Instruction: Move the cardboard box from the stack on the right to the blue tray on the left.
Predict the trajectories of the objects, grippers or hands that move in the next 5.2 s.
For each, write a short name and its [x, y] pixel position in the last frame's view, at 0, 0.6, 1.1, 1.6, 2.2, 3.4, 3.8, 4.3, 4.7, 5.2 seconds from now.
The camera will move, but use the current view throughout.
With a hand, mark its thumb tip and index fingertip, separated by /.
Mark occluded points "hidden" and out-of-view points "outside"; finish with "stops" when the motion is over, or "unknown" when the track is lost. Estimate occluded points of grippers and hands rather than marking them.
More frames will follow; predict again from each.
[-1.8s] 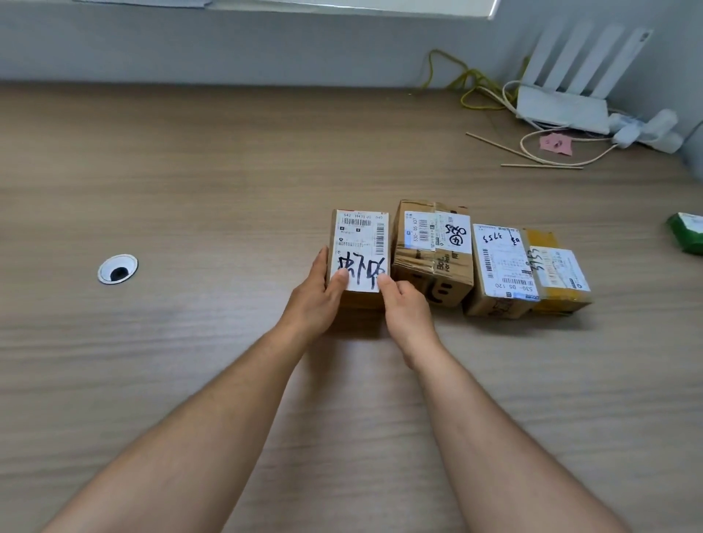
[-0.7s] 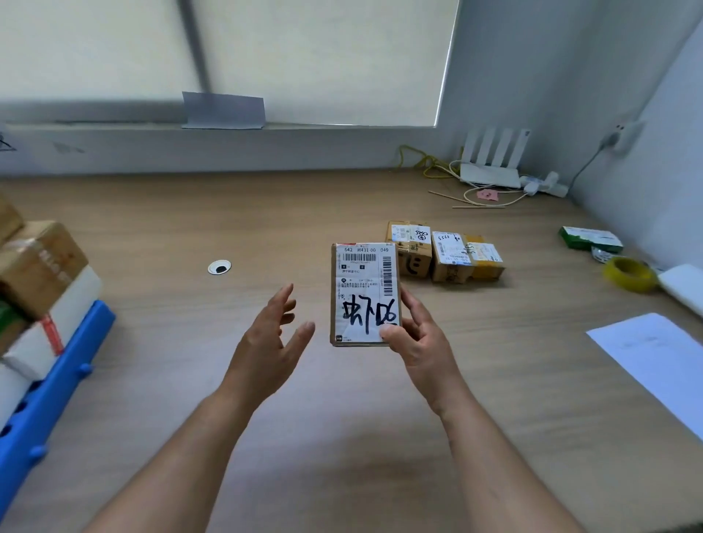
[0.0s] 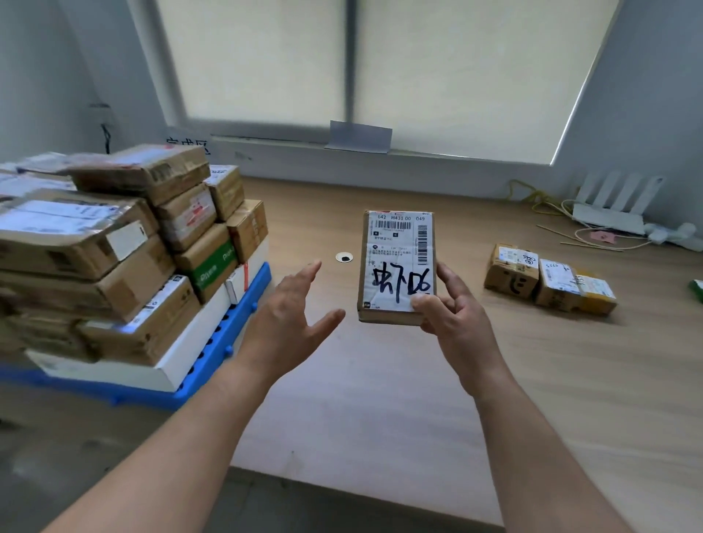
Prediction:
cardboard box with white label and bold black writing: [398, 267] [240, 188] [52, 134] [48, 128] [92, 166] [78, 155] stops
left hand: [343, 306]/[316, 251] [149, 238]/[120, 164] outside outside [40, 169]/[54, 146] [92, 125]/[97, 89] [245, 215]/[249, 172] [404, 345]/[395, 294] [482, 339]/[466, 293] [506, 292]/[489, 261]
right hand: [413, 296]/[426, 251] [220, 208]/[246, 171] [13, 142]/[41, 112] [12, 112]/[35, 104] [56, 146]/[79, 155] [138, 143]/[162, 124] [274, 220]/[296, 193] [438, 350]/[458, 309] [511, 342]/[529, 309] [540, 306]/[552, 282]

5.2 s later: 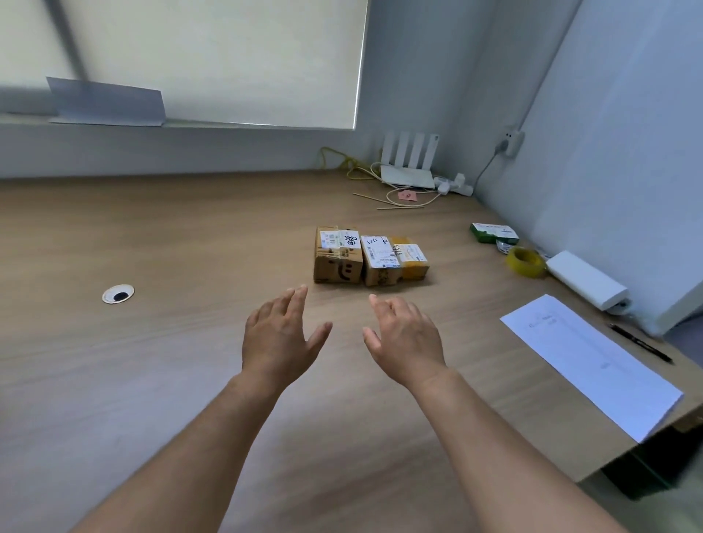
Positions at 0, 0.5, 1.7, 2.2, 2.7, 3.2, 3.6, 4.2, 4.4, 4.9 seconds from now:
worn cardboard box with smiley logo: [337, 255] [337, 255] [326, 262] [299, 305] [246, 358] [185, 401] outside hidden hidden hidden
left hand: [327, 315]/[300, 277] [333, 273]/[311, 249] [314, 279]/[305, 252] [267, 329]/[245, 302] [198, 441]/[129, 407] [129, 520]/[3, 489] outside unknown
right hand: [365, 321]/[372, 285] [364, 282]/[368, 265] [340, 287]/[349, 256] [326, 338]/[332, 288] [298, 396]/[287, 335] [258, 439]/[237, 363] outside/[68, 472] unknown

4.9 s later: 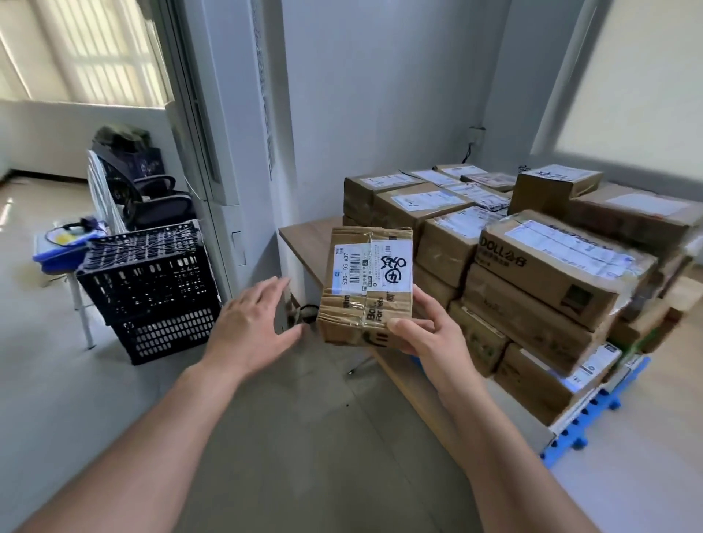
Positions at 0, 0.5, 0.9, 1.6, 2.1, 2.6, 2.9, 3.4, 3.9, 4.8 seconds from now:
worn cardboard box with smiley logo: [368, 286] [367, 198] [424, 168] [481, 203] [488, 206] [489, 198] stops
left hand: [306, 323]/[286, 269] [315, 202]/[309, 190] [401, 187]/[389, 144] [443, 199]/[457, 160] [446, 199]/[462, 163] [445, 195]/[456, 154] [466, 188]/[473, 149] [638, 333]/[654, 278] outside unknown
right hand: [389, 323]/[406, 283] [383, 223]/[400, 194] [423, 171]/[439, 164] [466, 207]/[516, 179] [475, 211]/[516, 179] [478, 215]/[525, 175] [522, 221]/[568, 173] [689, 373]/outside outside unknown

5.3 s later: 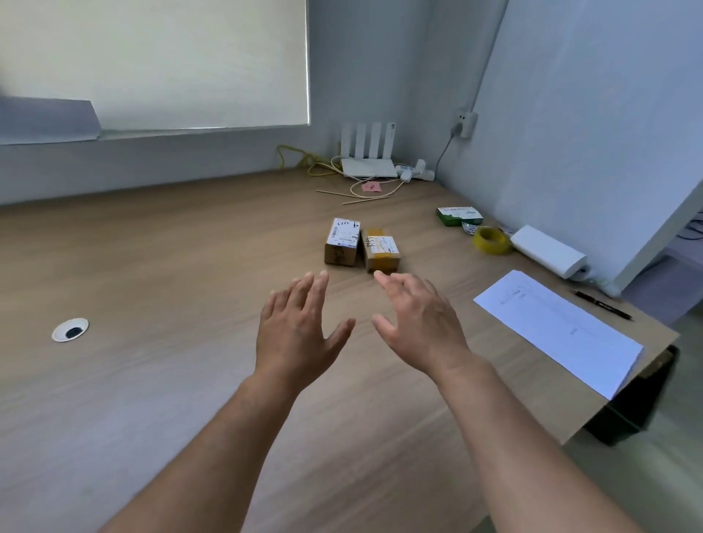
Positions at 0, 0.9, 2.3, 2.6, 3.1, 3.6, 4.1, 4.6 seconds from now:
small cardboard box with full white label: [343, 242] [343, 242] [330, 250] [306, 266] [165, 342] hidden hidden hidden
left hand: [352, 312]/[323, 261] [339, 255]/[316, 235] [323, 266]/[310, 245] [281, 291]/[251, 265] [125, 437]/[15, 414] unknown
right hand: [375, 307]/[376, 259] [347, 258]/[351, 240] [342, 273]/[343, 241] [324, 291]/[324, 248] [213, 376]/[193, 301] outside unknown

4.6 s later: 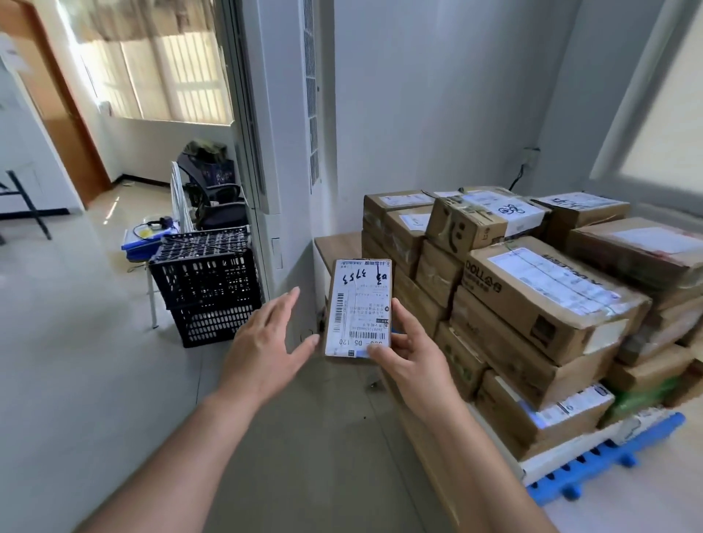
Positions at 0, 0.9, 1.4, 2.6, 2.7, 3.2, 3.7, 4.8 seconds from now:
small cardboard box with full white label: [359, 308] [365, 176] [406, 161] [432, 195] [435, 196] [435, 196] hidden hidden
left hand: [316, 332]/[294, 280] [338, 177]/[345, 173] [392, 163]/[401, 148] [424, 181]/[435, 164] [425, 180]/[433, 158] [525, 222]/[547, 184] outside unknown
right hand: [368, 344]/[391, 293] [365, 195]/[387, 168] [401, 167]/[431, 148] [431, 183]/[457, 173] [433, 183]/[458, 167] [573, 247]/[619, 216] outside unknown

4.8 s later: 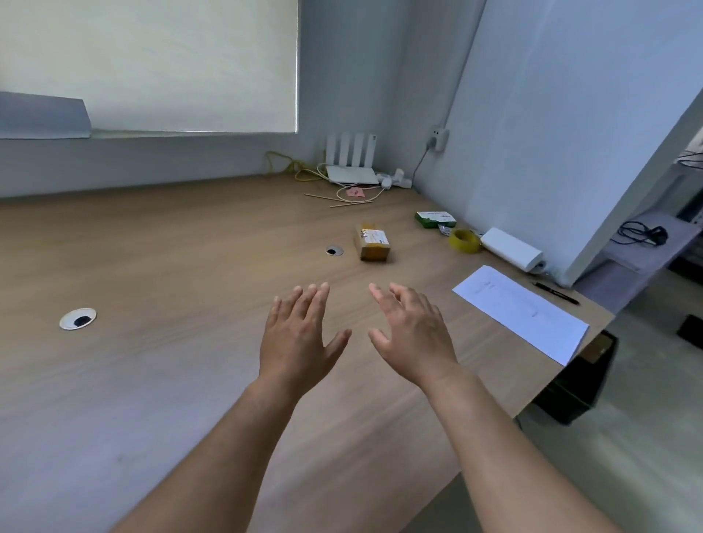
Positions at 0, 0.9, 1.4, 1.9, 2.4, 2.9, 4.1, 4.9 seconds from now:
small cardboard box with yellow tape: [372, 243] [372, 243] [371, 239] [362, 246] [347, 248] [294, 281] hidden hidden
left hand: [352, 322]/[323, 276] [379, 249]/[360, 229] [377, 235]/[360, 222] [368, 248]/[349, 234] [357, 254]/[338, 227] [297, 293]/[255, 269] unknown
right hand: [371, 323]/[371, 276] [394, 245]/[392, 225] [382, 238]/[387, 232] [375, 247]/[376, 237] [370, 258]/[367, 227] [335, 295]/[321, 251] unknown

